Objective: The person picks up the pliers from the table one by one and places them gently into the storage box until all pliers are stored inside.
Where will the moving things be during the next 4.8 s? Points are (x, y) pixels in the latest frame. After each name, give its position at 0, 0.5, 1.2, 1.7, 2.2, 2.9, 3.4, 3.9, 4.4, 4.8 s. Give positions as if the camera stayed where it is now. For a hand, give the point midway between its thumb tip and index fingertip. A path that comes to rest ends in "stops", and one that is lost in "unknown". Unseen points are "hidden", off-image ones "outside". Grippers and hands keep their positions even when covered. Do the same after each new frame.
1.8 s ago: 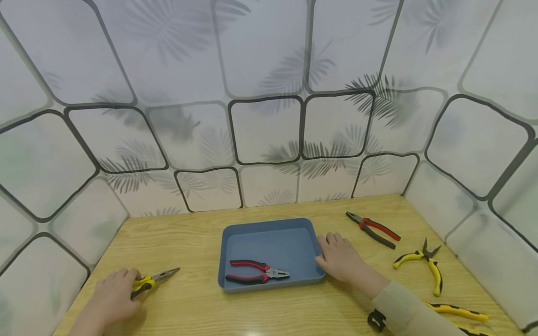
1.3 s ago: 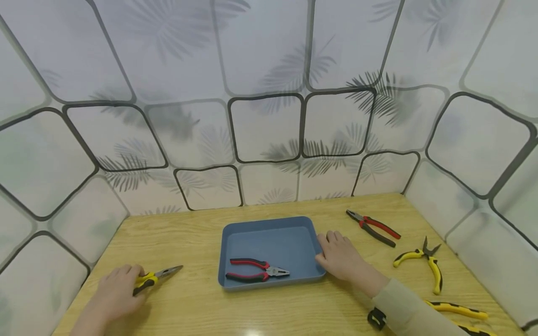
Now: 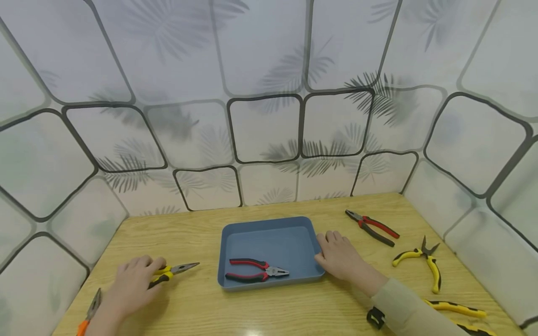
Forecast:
yellow and black needle-nose pliers: (167, 273) (176, 268) (189, 266) (199, 265) (209, 263) (221, 261) (230, 258) (239, 255) (247, 249) (253, 250)
left hand: (167, 275) (176, 271) (187, 269) (198, 267) (207, 264) (218, 262) (227, 259) (236, 257) (245, 252) (250, 251)

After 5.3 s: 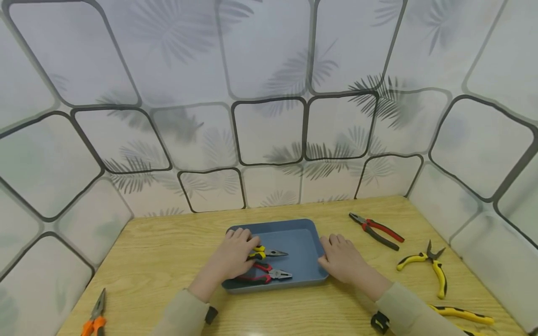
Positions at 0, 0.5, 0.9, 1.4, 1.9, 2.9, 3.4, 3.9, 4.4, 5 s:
left hand: (257, 253) (262, 252) (261, 251) (259, 252) (254, 251) (242, 250) (236, 250) (229, 252) (220, 252) (215, 258)

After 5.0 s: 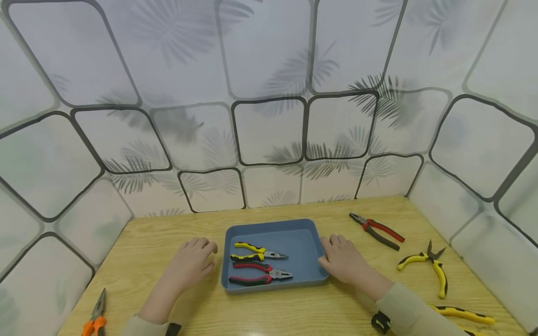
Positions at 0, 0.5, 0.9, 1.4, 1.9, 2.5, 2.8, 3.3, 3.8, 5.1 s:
left hand: (215, 258) (210, 263) (208, 266) (201, 267) (194, 270) (184, 272) (181, 272) (174, 275) (167, 277) (137, 288)

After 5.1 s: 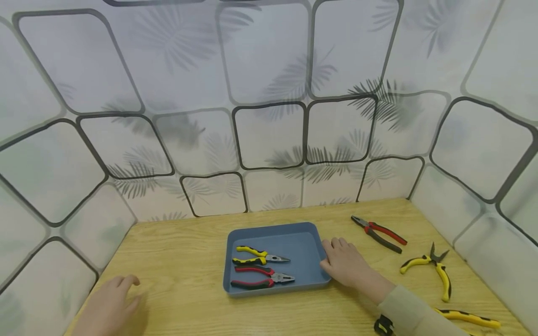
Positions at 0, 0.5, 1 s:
left hand: (140, 292) (132, 294) (126, 303)

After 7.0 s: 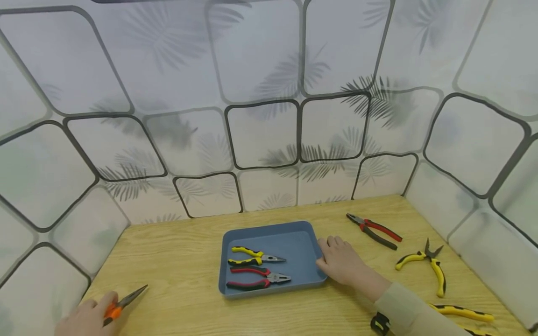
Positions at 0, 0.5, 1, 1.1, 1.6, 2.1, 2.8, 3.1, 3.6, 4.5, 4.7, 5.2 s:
orange-handled needle-nose pliers: (115, 311) (128, 301) (143, 290) (145, 288) (155, 282) (165, 277) (175, 274) (180, 271) (188, 268) (202, 262) (205, 262) (210, 260)
left hand: (121, 309) (135, 301) (146, 291) (149, 288) (158, 281) (169, 275) (177, 272) (181, 270) (190, 268) (202, 262) (205, 261) (211, 261)

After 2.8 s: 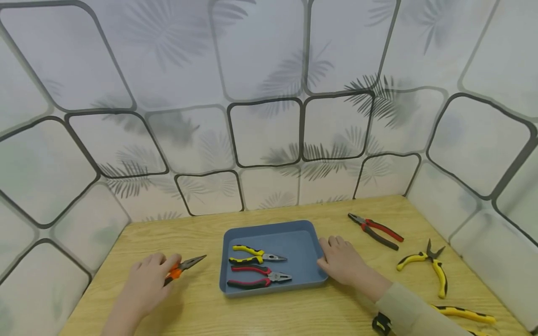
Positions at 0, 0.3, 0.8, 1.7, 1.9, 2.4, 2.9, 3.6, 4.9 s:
orange-handled needle-nose pliers: (176, 272) (181, 269) (189, 266) (203, 260) (206, 260) (211, 259) (219, 258) (228, 257) (243, 253)
left hand: (178, 270) (182, 268) (191, 266) (203, 260) (207, 259) (212, 259) (220, 258) (228, 258) (243, 254)

